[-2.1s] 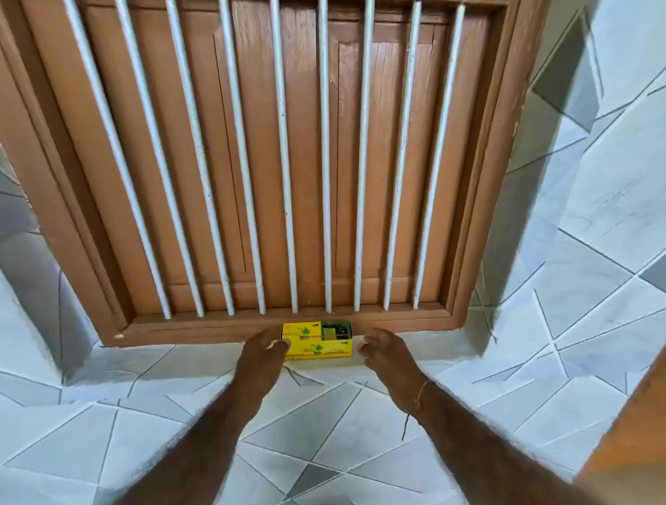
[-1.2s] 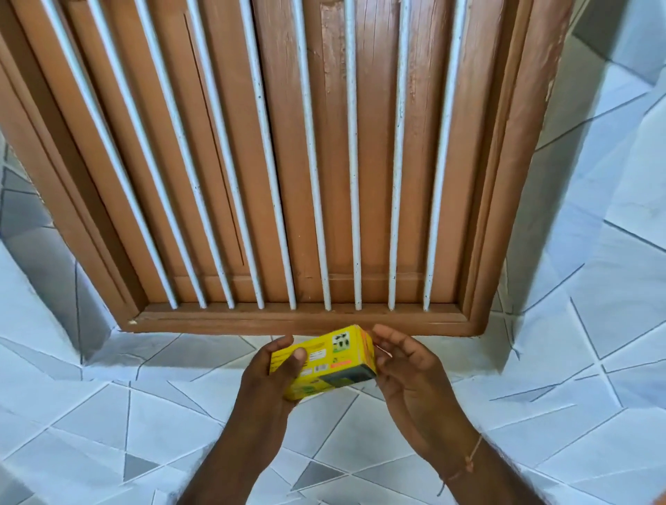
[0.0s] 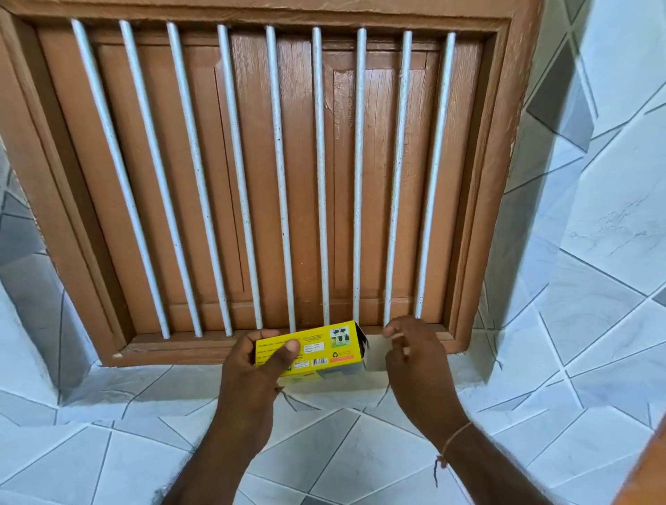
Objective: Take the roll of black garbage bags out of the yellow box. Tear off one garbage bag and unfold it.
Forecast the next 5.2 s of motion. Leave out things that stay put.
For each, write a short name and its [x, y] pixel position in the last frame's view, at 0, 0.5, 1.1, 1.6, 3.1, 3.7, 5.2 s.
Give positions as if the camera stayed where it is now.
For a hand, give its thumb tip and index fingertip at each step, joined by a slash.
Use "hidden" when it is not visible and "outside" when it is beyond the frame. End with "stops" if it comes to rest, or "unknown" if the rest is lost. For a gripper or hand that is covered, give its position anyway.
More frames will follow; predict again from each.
yellow cardboard box: [310, 353] [317, 341] [333, 352] [359, 329] [282, 360] stops
roll of black garbage bags: hidden hidden hidden [395, 374] [379, 381] [375, 368] [401, 410]
left hand: [298, 345]/[286, 334] [300, 328]/[288, 327] [323, 336]/[306, 324] [358, 313]/[347, 293] [369, 359]/[361, 349] [360, 356]/[358, 333] [298, 350]/[297, 334]
right hand: [399, 344]/[382, 336] [376, 343]/[370, 334] [383, 344]/[376, 350] [394, 348]/[375, 343] [387, 370]/[395, 338] [377, 354]/[366, 340] [390, 376]/[368, 365]

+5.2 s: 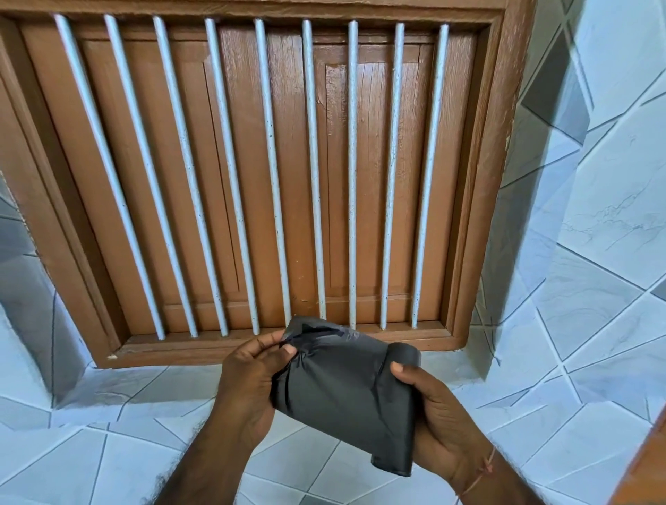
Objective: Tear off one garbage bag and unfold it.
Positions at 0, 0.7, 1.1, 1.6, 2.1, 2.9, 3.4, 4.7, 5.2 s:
roll of black garbage bags: [398, 408] [405, 396] [391, 380] [419, 402] [393, 391] [408, 389] [412, 378] [423, 371] [421, 376]
single black garbage bag: [328, 383] [321, 382] [330, 425] [332, 394] [310, 425] [309, 402] [304, 401] [300, 384] [346, 415]
left hand: [293, 349]/[292, 333] [246, 351]/[260, 341] [362, 348]/[362, 355] [317, 326]/[313, 346] [344, 348]/[345, 338] [339, 336]/[337, 347] [300, 328]/[301, 344] [297, 331]/[302, 332] [343, 324]/[347, 336]
right hand: [386, 375]/[364, 363] [374, 370]/[369, 354] [365, 358]/[351, 341] [393, 382]/[369, 355] [364, 374]/[352, 344] [380, 366]/[369, 342] [382, 354]/[362, 338] [398, 318]/[380, 325] [386, 351]/[373, 332]

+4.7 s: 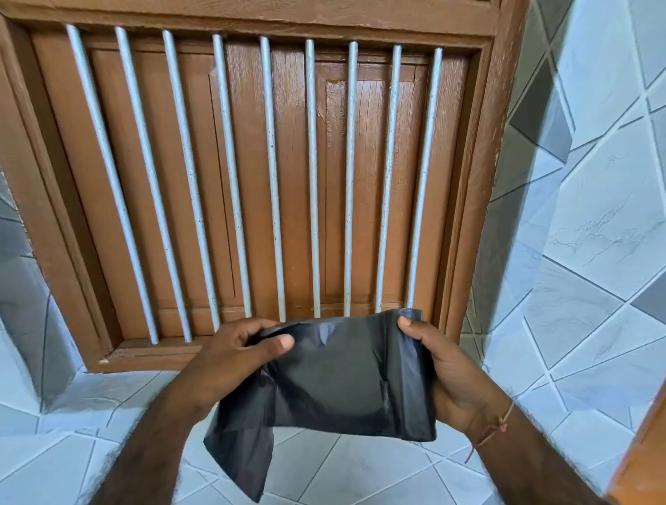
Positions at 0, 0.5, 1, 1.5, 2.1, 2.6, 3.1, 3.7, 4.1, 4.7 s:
yellow cardboard box: [262, 364] [262, 364] [262, 364] [262, 364] [262, 364] [262, 364] [262, 364] [262, 364] [262, 364] [333, 358]
roll of black garbage bags: [415, 375] [414, 380] [410, 379] [408, 376] [403, 376] [411, 383] [419, 342] [417, 356] [400, 353] [397, 329]
single black garbage bag: [297, 387] [340, 418] [330, 387] [308, 381] [325, 425] [332, 413] [331, 391] [280, 447] [292, 457] [302, 457]
left hand: [294, 335]/[298, 336] [339, 329]/[342, 341] [309, 311]/[314, 325] [281, 308]/[286, 320] [360, 335]/[360, 337] [363, 326]/[364, 346] [323, 301]/[333, 322] [282, 379]/[287, 375] [303, 364]/[316, 351] [337, 381]/[346, 333]
right hand: [392, 324]/[375, 330] [380, 356]/[367, 338] [401, 360]/[374, 334] [400, 353]/[374, 332] [370, 334]/[360, 331] [370, 321]/[371, 327] [411, 285]/[410, 300] [416, 312]/[416, 316] [391, 330]/[406, 319] [407, 321]/[413, 307]

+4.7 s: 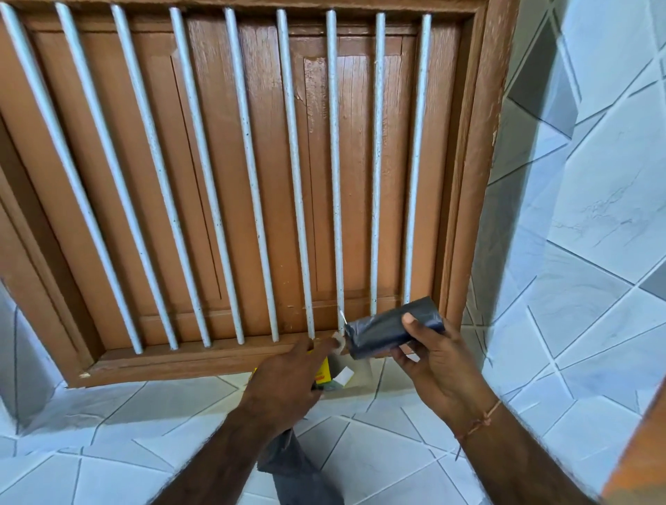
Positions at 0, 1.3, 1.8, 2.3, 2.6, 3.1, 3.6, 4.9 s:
yellow cardboard box: [321, 373] [334, 378] [346, 381] [354, 361] [349, 357] [350, 338] [346, 339] [351, 344]
roll of black garbage bags: [393, 328] [359, 343] [356, 343] hidden hidden hidden hidden hidden
single black garbage bag: [297, 471] [305, 476] [308, 481] [312, 473] [312, 472] [316, 466] stops
left hand: [332, 385]/[339, 333] [361, 370]/[337, 292] [369, 383]/[360, 323] [373, 367]/[352, 312] [373, 366]/[350, 309] [361, 352]/[348, 294] [361, 354]/[353, 316] [320, 352]/[319, 335]
right hand: [404, 319]/[410, 303] [366, 341]/[390, 308] [366, 340]/[378, 313] [355, 340]/[361, 333] [362, 333]/[366, 328] [347, 350]/[353, 322] [344, 347]/[351, 332] [388, 345]/[385, 347]

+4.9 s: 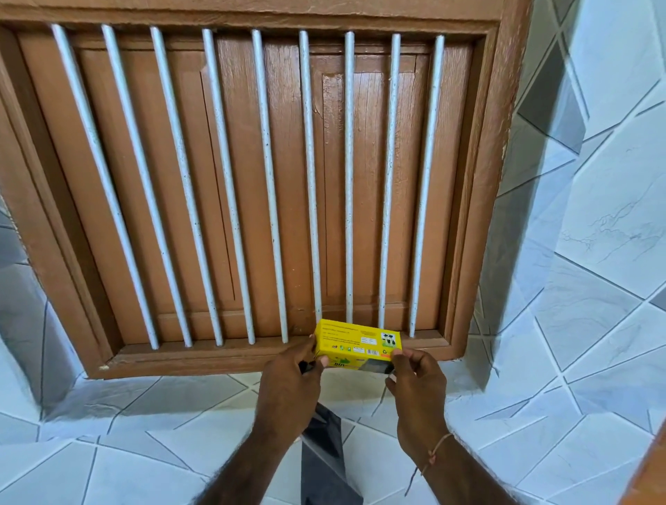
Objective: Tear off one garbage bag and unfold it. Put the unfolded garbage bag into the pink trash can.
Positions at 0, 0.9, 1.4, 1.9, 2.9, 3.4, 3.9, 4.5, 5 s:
yellow cardboard box: [358, 347] [356, 378] stops
single black garbage bag: [326, 461] [328, 456] [343, 448] outside hidden hidden hidden hidden hidden
left hand: [328, 353]/[328, 337] [310, 356]/[313, 356] [297, 314]/[299, 314] outside unknown
right hand: [394, 350]/[391, 352] [326, 425]/[339, 382] outside outside unknown

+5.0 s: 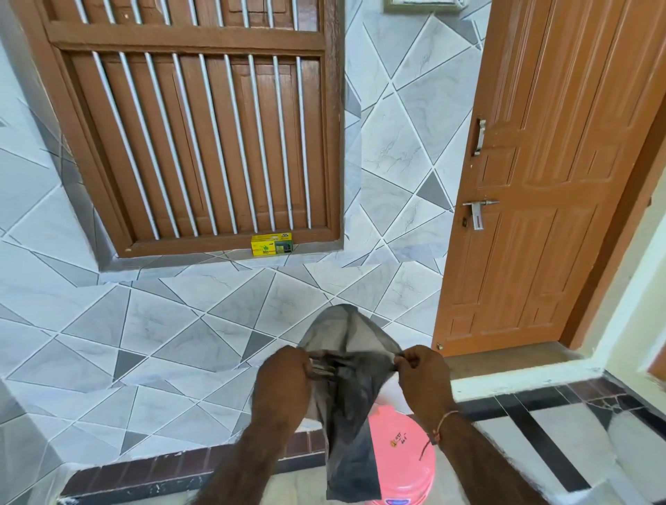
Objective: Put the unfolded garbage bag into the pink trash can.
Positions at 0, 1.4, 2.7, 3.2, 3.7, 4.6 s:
single black garbage bag: [349, 390] [348, 392] [357, 378] [354, 300] [356, 450] [383, 436]
left hand: [298, 374]/[315, 367] [276, 376]/[282, 371] [287, 381]/[289, 350] [262, 320]/[260, 269] [287, 454]/[284, 417] [330, 376]/[366, 336]
right hand: [396, 359]/[394, 364] [419, 355]/[408, 343] [424, 383]/[425, 359] [442, 320]/[433, 292] [439, 431]/[432, 414] [378, 360]/[368, 350]

